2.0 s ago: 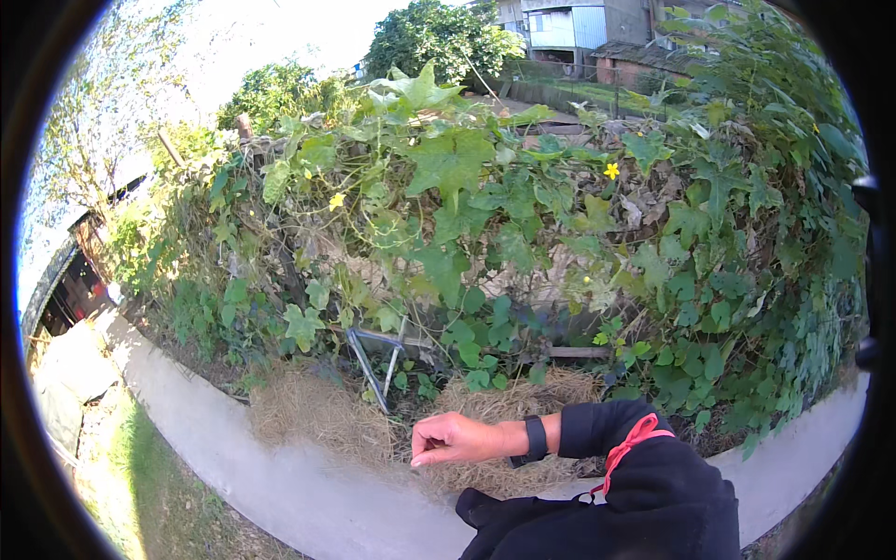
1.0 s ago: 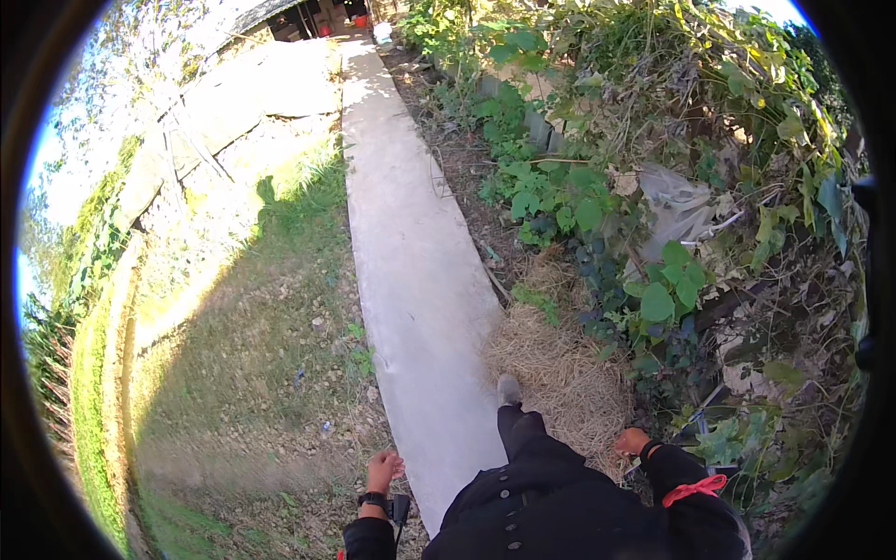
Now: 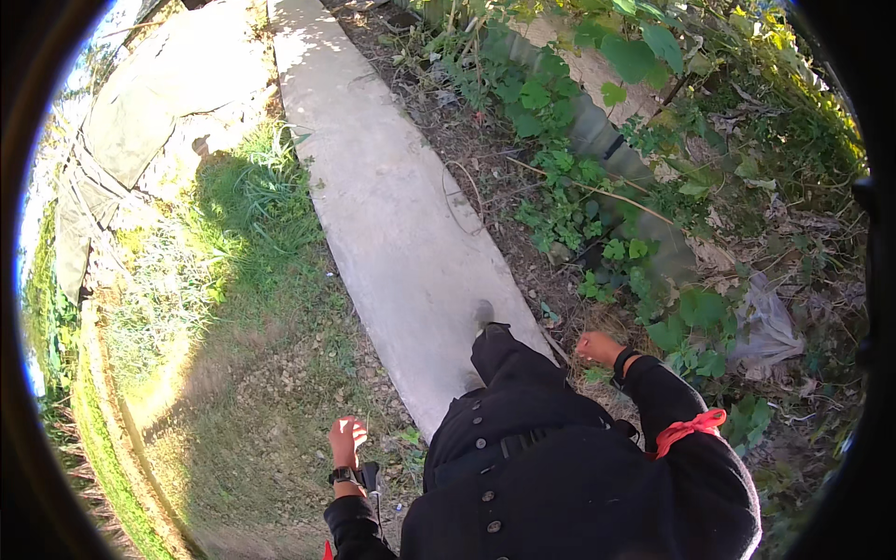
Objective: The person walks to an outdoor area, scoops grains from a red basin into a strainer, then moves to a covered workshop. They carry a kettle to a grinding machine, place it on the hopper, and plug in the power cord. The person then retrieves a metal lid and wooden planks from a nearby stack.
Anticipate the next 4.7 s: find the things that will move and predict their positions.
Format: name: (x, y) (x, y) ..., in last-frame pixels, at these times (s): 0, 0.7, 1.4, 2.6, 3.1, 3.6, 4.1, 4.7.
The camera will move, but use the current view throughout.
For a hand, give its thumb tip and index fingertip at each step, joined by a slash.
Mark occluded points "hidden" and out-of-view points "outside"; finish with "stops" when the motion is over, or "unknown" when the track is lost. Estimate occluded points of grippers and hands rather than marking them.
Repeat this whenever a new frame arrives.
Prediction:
left hand: (351, 420)/(352, 418) (294, 309)/(297, 314) (278, 216)/(282, 224) (274, 103)/(277, 107) (263, 34)/(264, 37) (264, 39)/(266, 41) (261, 10)/(262, 11) (265, 7)/(266, 9)
right hand: (576, 348)/(583, 354) (476, 177)/(481, 181) (449, 142)/(454, 148) (349, 26)/(354, 27) (356, 27)/(359, 29) outside outside outside

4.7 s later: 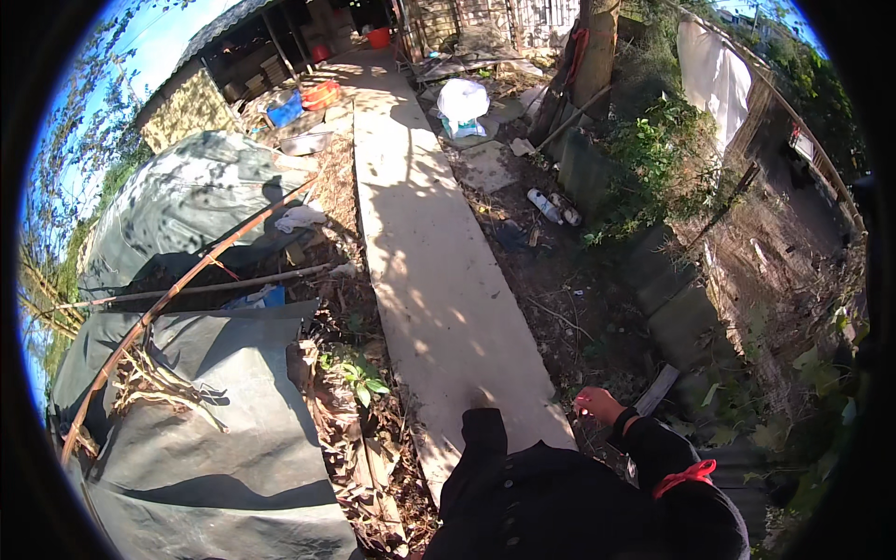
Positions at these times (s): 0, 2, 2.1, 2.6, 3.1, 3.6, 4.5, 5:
left hand: (428, 538)/(431, 538) (354, 119)/(354, 121) (352, 121)/(352, 122) (347, 86)/(345, 87) (341, 88)/(341, 89) (335, 78)/(336, 79) (329, 73)/(330, 75) (324, 84)/(326, 89)
right hand: (577, 407)/(578, 407) (443, 96)/(447, 98) (437, 85)/(441, 87) (415, 81)/(417, 81) (403, 66)/(405, 67) (378, 56)/(380, 56) (357, 52)/(358, 52) (354, 48)/(355, 48)

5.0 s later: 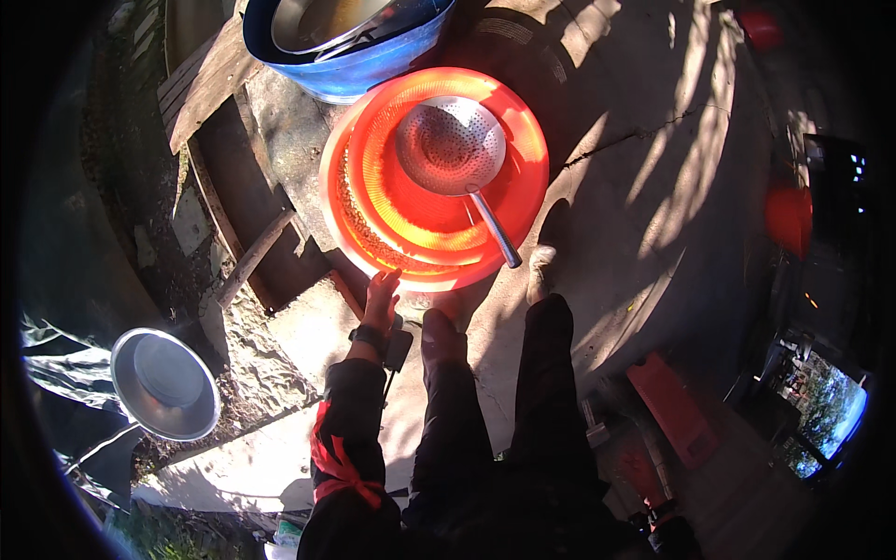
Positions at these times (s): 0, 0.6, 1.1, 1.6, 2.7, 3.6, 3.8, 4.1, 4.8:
orange plastic colander basket: (447, 169) (447, 169) (459, 228) (439, 211) (424, 257) (388, 340) (333, 420) (302, 428) (327, 429)
perforated metal skimmer ladle: (452, 148) (452, 148) (460, 211) (465, 188) (521, 130) (615, 157) (615, 172) (619, 200) (627, 220)
left hand: (396, 274)/(388, 271) (433, 249)/(431, 243) (451, 322)/(435, 313) (452, 326)/(442, 318) (459, 363)/(459, 345) (439, 428)/(437, 413) (386, 481)/(378, 478) (355, 459)/(327, 465) (359, 476)/(346, 477)
right hand: (621, 462)/(621, 457) (634, 338)/(635, 335) (524, 296)/(531, 268) (568, 284)/(555, 271) (675, 275)/(672, 235) (675, 279)/(673, 273) (677, 286)/(675, 281) (678, 302)/(676, 298) (685, 307)/(684, 307)

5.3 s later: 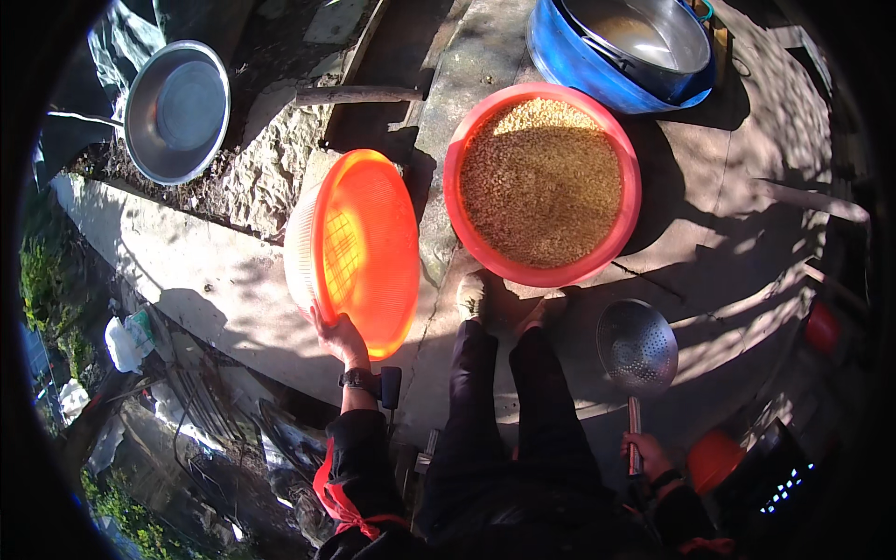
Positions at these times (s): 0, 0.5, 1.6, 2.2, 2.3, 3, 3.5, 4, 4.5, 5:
orange plastic colander basket: (353, 255) (326, 248) (347, 203) (347, 203) (347, 203) (347, 203) (347, 203) (347, 203) (347, 203) hidden
perforated metal skimmer ladle: (637, 351) (632, 354) (651, 311) (621, 243) (589, 194) (575, 210) (572, 203) stops
left hand: (335, 317)/(313, 303) (311, 315)/(303, 310) (418, 376)/(415, 367) (479, 412)/(472, 373) (480, 413)/(473, 374) (492, 419)/(480, 383) (497, 420)/(485, 389) (486, 408)/(477, 383) (555, 424)/(544, 405) (642, 365)/(632, 355)
right hand: (627, 436)/(627, 439) (624, 443)/(622, 445) (621, 345)/(620, 352) (625, 359)/(642, 345) (620, 306)/(636, 285) (645, 271)/(645, 261) (587, 260)/(583, 272) (634, 405)/(641, 395) (596, 475)/(592, 474) (684, 466)/(679, 464)

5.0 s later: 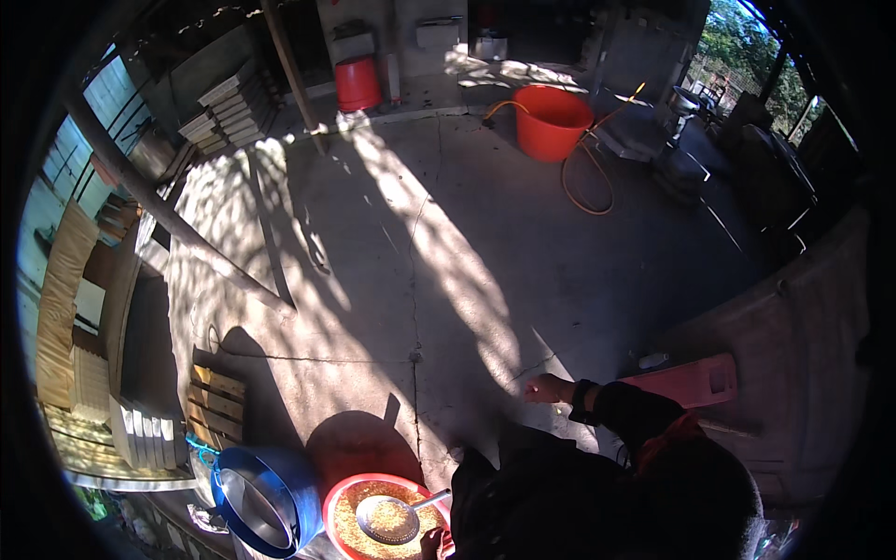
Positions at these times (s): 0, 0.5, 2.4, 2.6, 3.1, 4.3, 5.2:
left hand: (440, 525)/(440, 524) (400, 380)/(398, 382) (594, 131)/(593, 134) (598, 112)/(597, 114) (625, 113)/(624, 117) (663, 129)/(662, 133) (611, 50)/(602, 47)
right hand: (524, 401)/(528, 395) (602, 370)/(611, 377) (704, 135)/(705, 138) (703, 111)/(703, 112) (691, 50)/(692, 52) (670, 43)/(670, 38) (649, 62)/(647, 58)

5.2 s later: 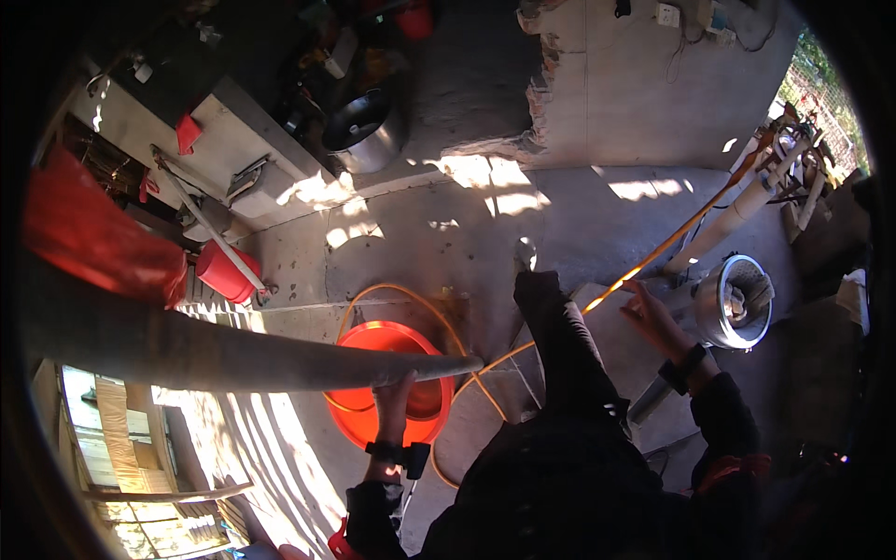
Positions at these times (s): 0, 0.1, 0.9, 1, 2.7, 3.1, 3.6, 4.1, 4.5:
left hand: (414, 376)/(393, 354) (415, 378)/(390, 356) (414, 331)/(413, 341) (409, 326)/(411, 336) (377, 57)/(373, 56) outside outside outside outside
right hand: (621, 313)/(626, 283) (578, 280)/(580, 251) (474, 119)/(474, 118) (475, 121)/(476, 122) (455, 26)/(463, 32) (476, 69)/(473, 73) outside outside outside

